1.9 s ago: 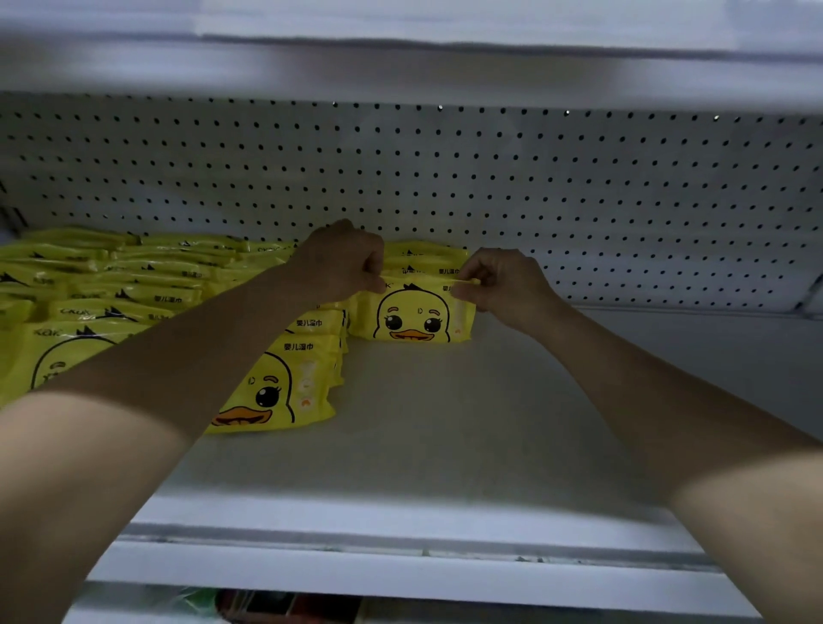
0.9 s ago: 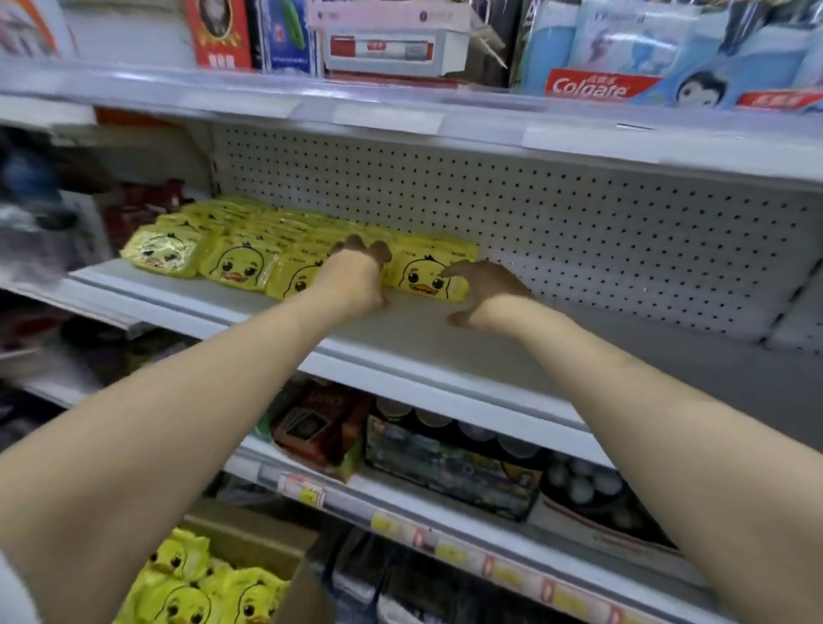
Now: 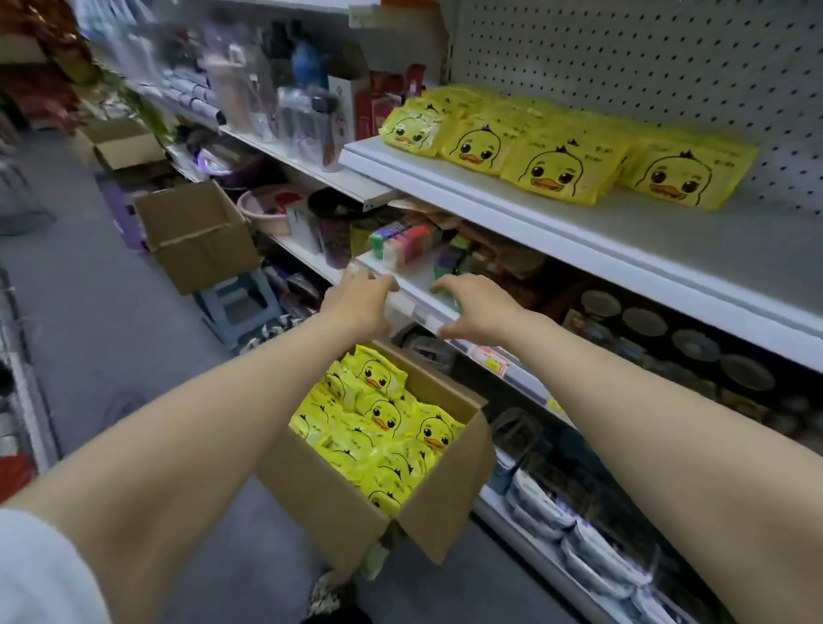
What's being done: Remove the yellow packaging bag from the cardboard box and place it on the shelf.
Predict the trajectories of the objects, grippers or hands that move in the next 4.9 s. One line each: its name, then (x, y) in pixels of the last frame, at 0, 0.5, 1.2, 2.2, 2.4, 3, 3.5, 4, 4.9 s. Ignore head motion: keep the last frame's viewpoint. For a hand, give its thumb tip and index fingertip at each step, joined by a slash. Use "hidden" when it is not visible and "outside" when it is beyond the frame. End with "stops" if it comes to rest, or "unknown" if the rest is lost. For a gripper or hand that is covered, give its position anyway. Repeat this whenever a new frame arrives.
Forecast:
yellow duck wipes pack: hidden (295, 402) (303, 422) (302, 427) (302, 427) (307, 409) (386, 379) (541, 301) (679, 188)
yellow duck wipes pack: hidden hidden (349, 436) (354, 438) (350, 433) (374, 424) (457, 395) (639, 319) (777, 226)
left hand: (390, 328)/(393, 284) (322, 392)/(331, 372) (307, 418)/(313, 410) (308, 421)/(307, 416) (309, 422)/(308, 417) (311, 411)/(303, 408) (418, 372)/(402, 371) (545, 315)/(546, 309) (673, 194)/(691, 173)
right hand: (434, 335)/(431, 288) (358, 403)/(372, 390) (332, 450)/(343, 454) (375, 428)/(378, 441) (355, 422)/(375, 438) (382, 411)/(400, 422) (466, 385)/(468, 402) (643, 329)/(647, 325) (777, 237)/(776, 226)

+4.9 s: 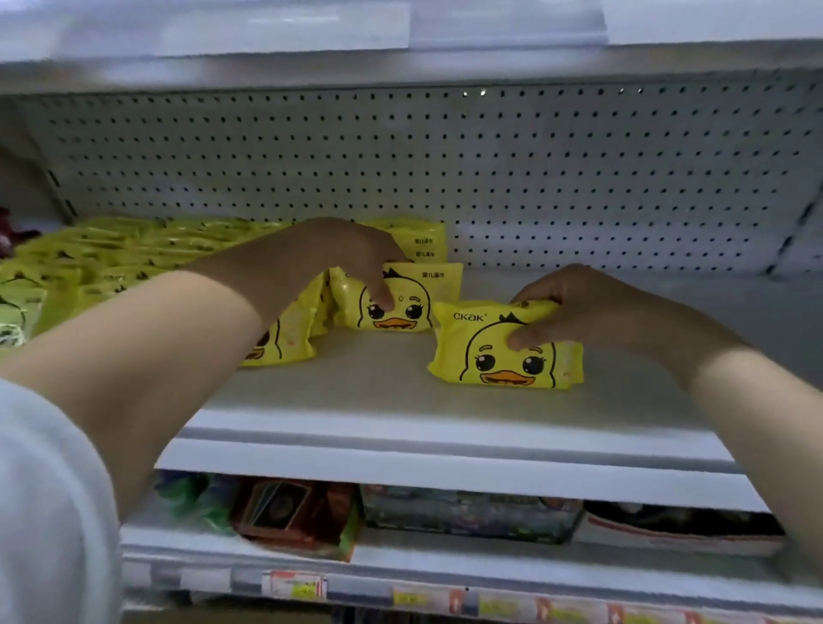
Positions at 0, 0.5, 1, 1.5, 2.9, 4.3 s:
yellow duck wipes pack: (399, 299) (403, 267) (393, 260) (393, 260) hidden hidden
yellow duck wipes pack: (507, 345) (405, 321) (391, 308) (386, 307) (396, 293) (396, 293)
left hand: (396, 307)/(404, 273) (386, 283)/(397, 251) (376, 286)/(377, 265) (368, 281)/(354, 269) outside outside
right hand: (511, 346)/(503, 328) (402, 321)/(403, 303) (408, 297)/(420, 268) (425, 280)/(431, 279) outside outside

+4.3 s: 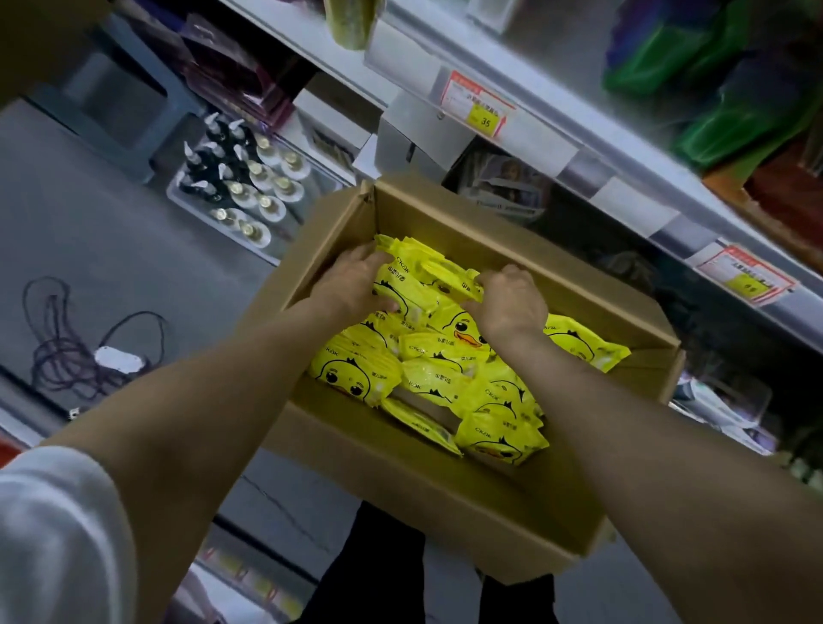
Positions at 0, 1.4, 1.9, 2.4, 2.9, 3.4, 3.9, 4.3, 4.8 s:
yellow duck wipes pack: (396, 296) (807, 453) hidden hidden hidden hidden hidden hidden hidden
yellow duck wipes pack: (446, 273) outside hidden hidden hidden hidden hidden hidden hidden
left hand: (397, 306)/(390, 256) outside/(747, 439) unknown
right hand: (462, 298)/(482, 283) outside unknown

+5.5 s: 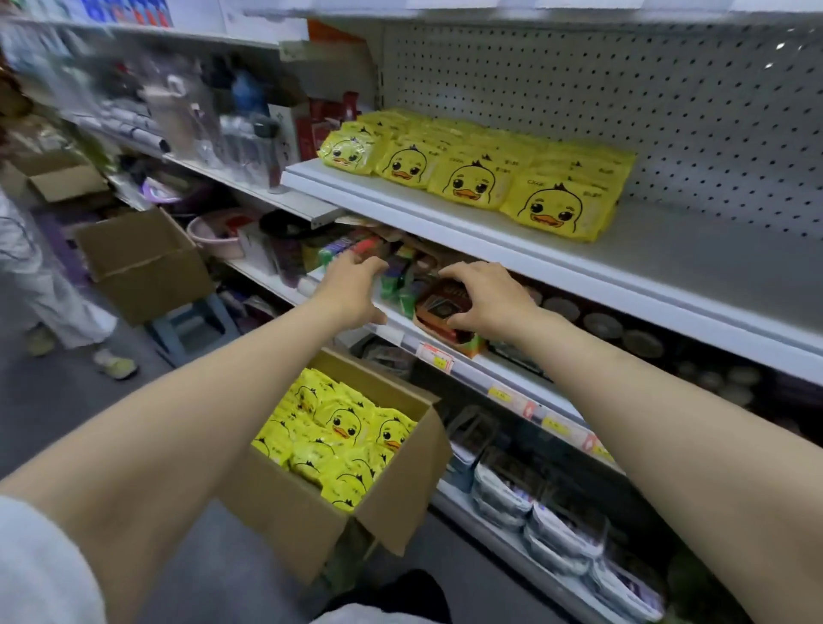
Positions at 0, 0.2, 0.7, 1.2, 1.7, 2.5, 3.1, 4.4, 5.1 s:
yellow duck wipes pack: hidden hidden (285, 364) (300, 385) (313, 397) (303, 405) (399, 353) (662, 166) (672, 196)
yellow duck wipes pack: (343, 422) (343, 422) (343, 422) (339, 416) (347, 429) (344, 436) (443, 416) (714, 254) (702, 247)
left hand: (387, 322)/(383, 266) (340, 333)/(337, 279) (278, 361)/(283, 326) (293, 397)/(306, 377) (301, 404)/(317, 382) (296, 403)/(285, 395) (406, 356)/(396, 349) (685, 169)/(670, 151) (686, 190)/(684, 170)
right hand: (448, 320)/(442, 271) (400, 333)/(393, 283) (318, 359)/(321, 332) (325, 411)/(343, 398) (337, 419)/(358, 402) (345, 412)/(350, 411) (434, 402)/(463, 396) (731, 237)/(737, 232) (710, 244)/(715, 214)

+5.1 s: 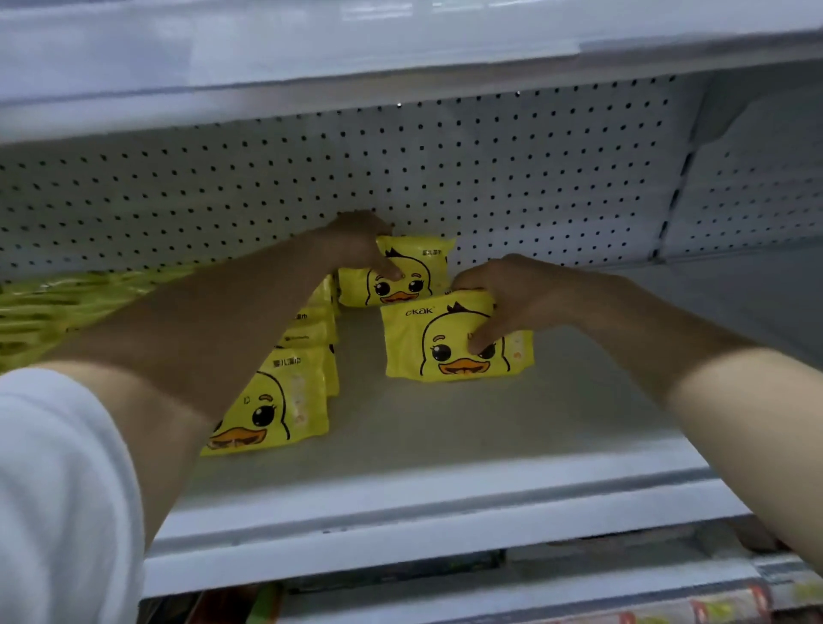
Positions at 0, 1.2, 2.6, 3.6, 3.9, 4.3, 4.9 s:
yellow duck wipes pack: (396, 272) (406, 266) (391, 249) (391, 249) (391, 249) (391, 249) hidden
yellow duck wipes pack: (457, 337) (437, 322) (440, 336) (389, 284) (390, 283) stops
left hand: (405, 277)/(390, 248) (427, 269)/(409, 256) (436, 332)/(407, 296) (375, 294)/(356, 252) (379, 292)/(351, 240) (371, 299)/(337, 235) outside
right hand: (466, 357)/(450, 312) (449, 340)/(425, 283) (478, 287)/(484, 291) (407, 290)/(412, 238) (408, 286)/(421, 232) (424, 287)/(423, 230) (244, 574)/(157, 457)

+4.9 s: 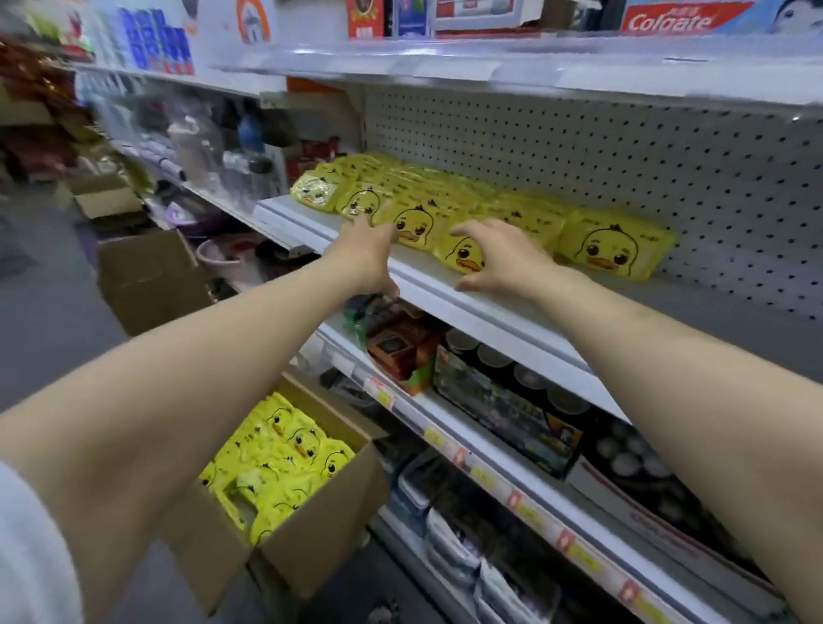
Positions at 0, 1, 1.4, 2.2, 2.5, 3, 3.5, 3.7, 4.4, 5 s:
yellow duck wipes pack: hidden hidden (236, 447) (246, 479) (248, 480) (248, 481) (256, 481) (255, 488) (236, 472) (254, 414)
yellow duck wipes pack: hidden hidden (256, 427) (270, 459) (270, 463) (272, 464) (280, 458) (280, 461) (293, 460) (311, 422)
left hand: (398, 294)/(392, 238) (236, 396)/(242, 360) (228, 436)/(240, 417) (236, 470)/(242, 462) (239, 469)/(244, 463) (246, 471)/(250, 466) (253, 472)/(262, 468) (249, 488)/(262, 478) (244, 466)/(237, 460) (252, 405)/(255, 418)
right hand: (454, 288)/(452, 230) (271, 386)/(271, 357) (267, 433)/(281, 419) (257, 471)/(280, 462) (277, 456)/(287, 457) (272, 469)/(285, 461) (289, 442)/(304, 443) (274, 456)/(299, 448) (283, 454)/(313, 452) (297, 419)/(333, 422)

